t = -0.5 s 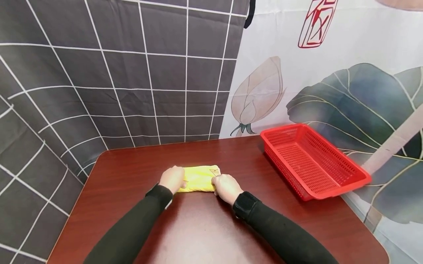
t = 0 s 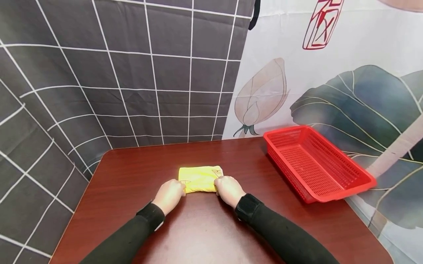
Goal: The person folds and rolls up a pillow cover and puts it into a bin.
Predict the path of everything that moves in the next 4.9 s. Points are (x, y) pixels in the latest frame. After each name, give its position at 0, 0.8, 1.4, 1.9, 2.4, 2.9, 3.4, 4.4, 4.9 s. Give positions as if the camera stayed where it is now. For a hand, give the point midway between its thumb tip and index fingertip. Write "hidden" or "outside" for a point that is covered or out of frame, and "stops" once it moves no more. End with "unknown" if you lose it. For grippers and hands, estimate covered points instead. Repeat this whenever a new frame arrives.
yellow pillow cover: (200, 180) (201, 179) (201, 178) (201, 179) (200, 178) (201, 180) (200, 185) (199, 195) (199, 194)
left hand: (184, 195) (187, 193) (187, 192) (187, 193) (187, 190) (186, 190) (184, 196) (183, 210) (184, 200)
right hand: (221, 192) (222, 183) (223, 182) (222, 186) (221, 185) (221, 190) (222, 194) (223, 202) (224, 203)

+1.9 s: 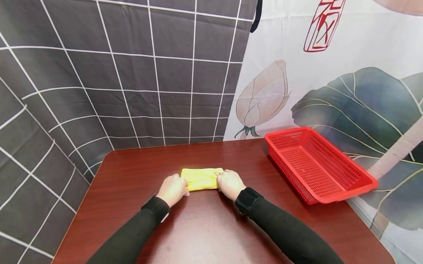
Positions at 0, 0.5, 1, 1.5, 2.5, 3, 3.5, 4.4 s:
yellow pillow cover: (202, 180) (202, 179) (203, 181) (201, 186) (201, 196) stops
left hand: (189, 193) (188, 191) (188, 191) (186, 197) (185, 211) (186, 200) (187, 199) (187, 206)
right hand: (224, 187) (223, 186) (223, 191) (224, 195) (225, 202) (225, 204) (225, 203) (224, 200)

